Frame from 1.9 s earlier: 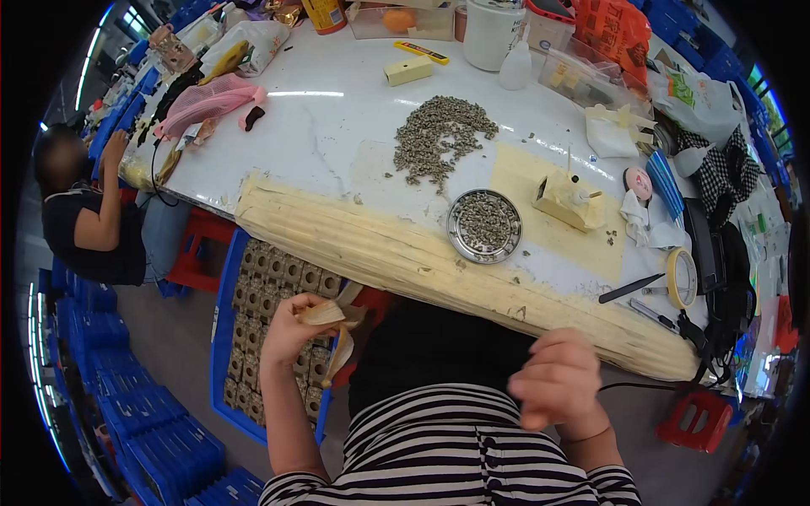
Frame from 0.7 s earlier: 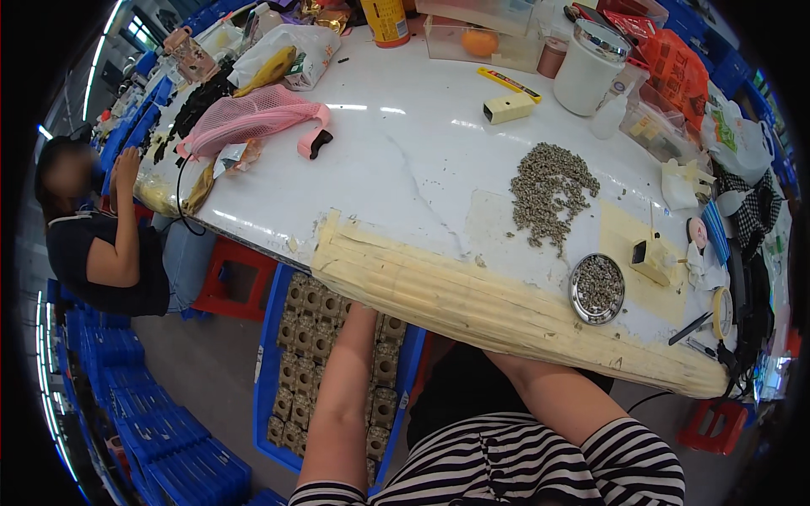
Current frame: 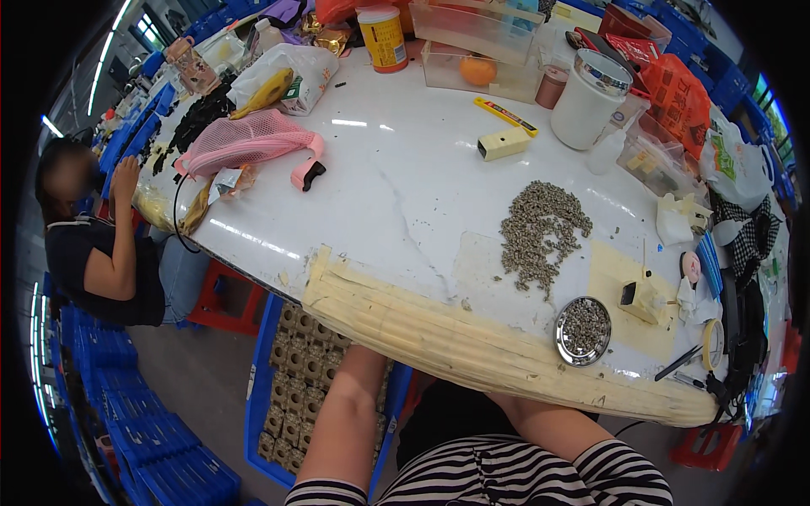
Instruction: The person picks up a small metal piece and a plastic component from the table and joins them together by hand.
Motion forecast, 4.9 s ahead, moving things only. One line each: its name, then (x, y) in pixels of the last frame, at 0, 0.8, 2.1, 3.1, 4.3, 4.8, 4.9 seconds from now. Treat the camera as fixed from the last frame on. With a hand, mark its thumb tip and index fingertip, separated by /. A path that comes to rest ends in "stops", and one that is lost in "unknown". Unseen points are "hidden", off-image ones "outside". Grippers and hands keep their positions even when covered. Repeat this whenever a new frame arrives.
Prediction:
small gray metal piece: (497, 280) (497, 280) (497, 280) (489, 274) (575, 308) (616, 374) (622, 383)
left hand: (387, 277)/(374, 268) (390, 269)/(375, 260) (446, 328)/(435, 307) (478, 279)/(474, 269) (550, 295)/(578, 295) (603, 375)/(607, 363) (609, 384)/(614, 373)
right hand: (466, 335)/(469, 311) (469, 330)/(473, 308) (486, 342)/(488, 320) (568, 472)/(547, 458) (680, 373)/(683, 361) (648, 390)/(660, 378) (632, 390)/(646, 380)

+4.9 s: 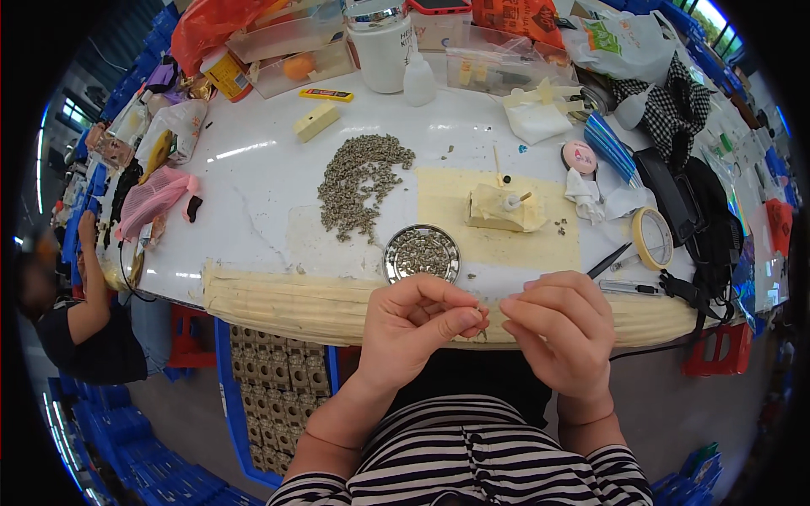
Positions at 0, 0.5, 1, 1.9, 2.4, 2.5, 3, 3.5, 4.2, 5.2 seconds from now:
small gray metal piece: (482, 310) (484, 296) (483, 284) (486, 288) stops
left hand: (465, 314)/(467, 300) (473, 308)/(476, 290) (476, 290)/(473, 273) (478, 292)/(478, 276) (481, 295)/(486, 272) (482, 295)/(485, 274) (471, 298)/(473, 282) (473, 302)/(477, 283) (480, 294)/(490, 275) (478, 305)/(483, 287)
right hand: (515, 317)/(516, 301) (495, 298)/(502, 287) (490, 287)/(498, 272) (494, 288)/(500, 279) (496, 289)/(501, 284) (496, 290)/(502, 285) (493, 289)/(504, 285) (490, 291)/(499, 283) (493, 291)/(503, 283) (492, 294)/(496, 283)

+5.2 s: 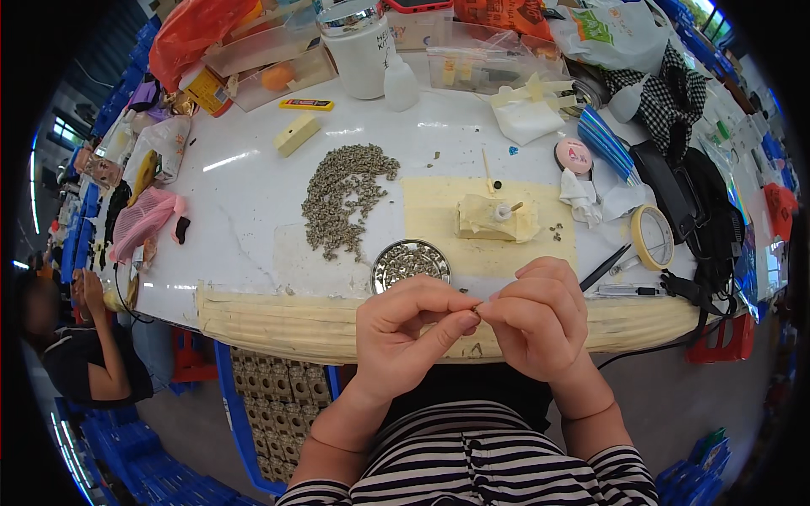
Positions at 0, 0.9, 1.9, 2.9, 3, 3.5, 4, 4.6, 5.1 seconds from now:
small gray metal piece: (476, 309) (460, 272) hidden (463, 281) (460, 281) (455, 278) (468, 285) (474, 301) (477, 294)
thin wooden applicator stick: (515, 207) (519, 204) (503, 267) (518, 256) (546, 226) (506, 206) stops
left hand: (468, 322)/(473, 304) (452, 279)/(449, 262) unknown
right hand: (483, 310)/(485, 301) (529, 213)/(537, 206) (524, 262)/(514, 252) (544, 245)/(535, 237) (555, 223)/(552, 220) (517, 227)/(526, 209) (475, 288)/(480, 282) (477, 296)/(472, 295) (482, 295)/(488, 291)

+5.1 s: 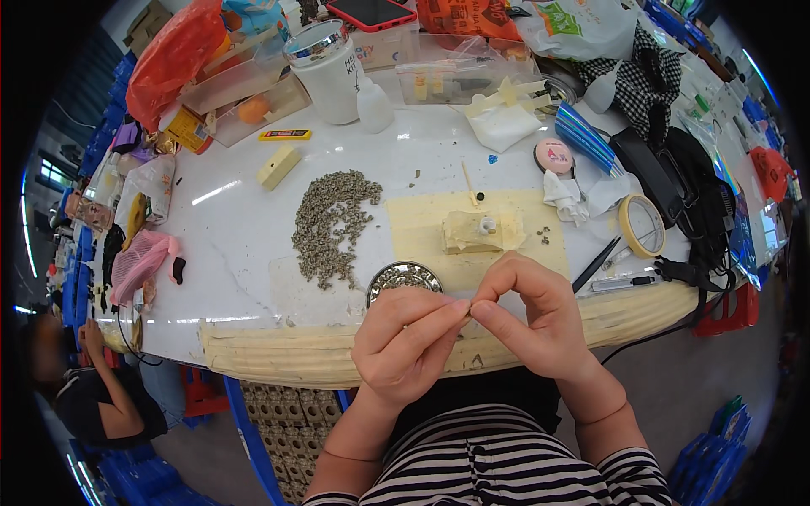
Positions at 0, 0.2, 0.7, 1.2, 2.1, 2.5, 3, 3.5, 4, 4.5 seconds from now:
right hand: (475, 310)/(480, 305) (479, 302)/(489, 296) (475, 314)/(465, 314) (476, 316)/(480, 308) (476, 308)/(468, 310) (477, 307)/(468, 313) (480, 308)/(476, 306) (479, 302)/(487, 295) (483, 302)/(489, 297) (484, 307)/(484, 303)

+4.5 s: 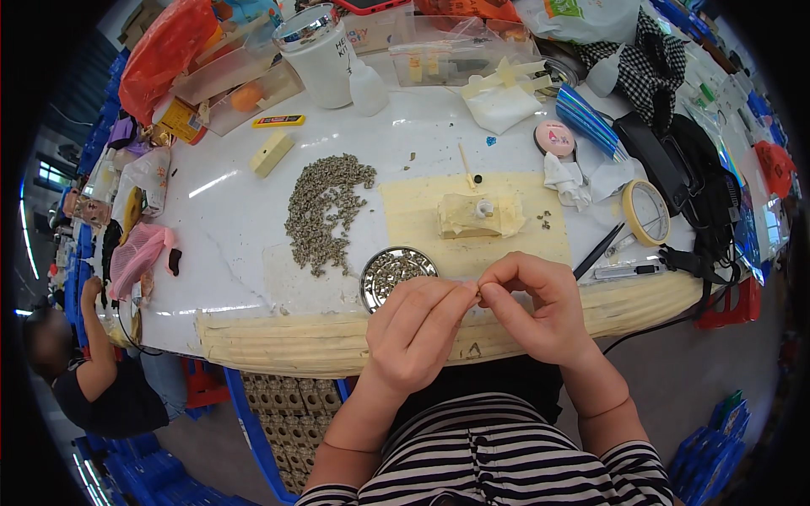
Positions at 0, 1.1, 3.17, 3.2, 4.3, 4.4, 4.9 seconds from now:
small gray metal piece: (478, 293) (480, 300) (478, 298) (478, 298) (465, 312) (459, 318) (437, 315)
left hand: (465, 296)/(468, 285) (464, 302)/(469, 289) (462, 297)/(466, 286) (463, 299)/(467, 288) (456, 313)/(456, 300) (454, 318)/(451, 307) (430, 319)/(426, 312)
right hand: (482, 294)/(482, 290) (482, 298)/(478, 295) (485, 291)/(477, 292) (485, 291)/(477, 294) (470, 307)/(464, 303) (464, 309)/(456, 309) (450, 326)/(442, 311)

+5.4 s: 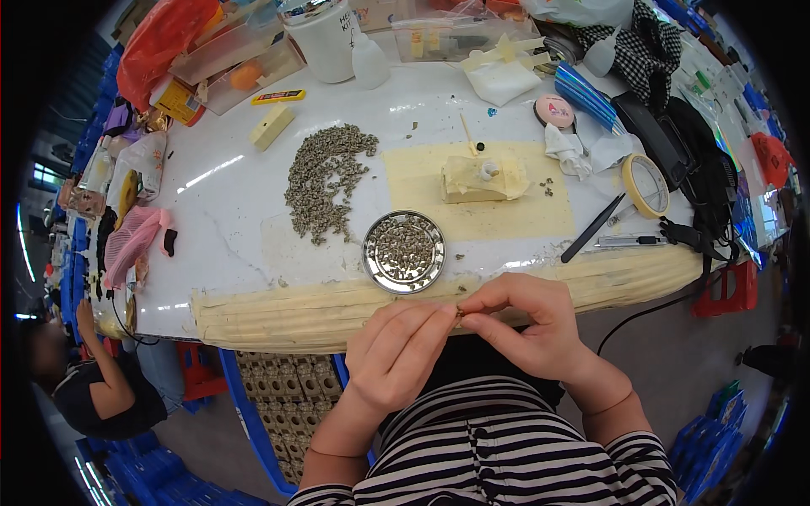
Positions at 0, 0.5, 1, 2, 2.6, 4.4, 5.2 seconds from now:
small gray metal piece: (459, 312) (492, 363) (478, 339) (474, 328) (416, 276) (467, 300) (468, 307)
left hand: (444, 319)/(449, 307) (483, 364)/(488, 350) (464, 344)/(472, 333) (462, 326)/(461, 312) (409, 291)/(409, 268) (459, 301)/(456, 286) (456, 308)/(455, 300)
right hand: (468, 320)/(467, 306) (494, 354)/(484, 352) (482, 340)/(486, 332) (484, 325)/(483, 317) (466, 296)/(469, 284) (474, 309)/(474, 298) (476, 304)/(468, 300)

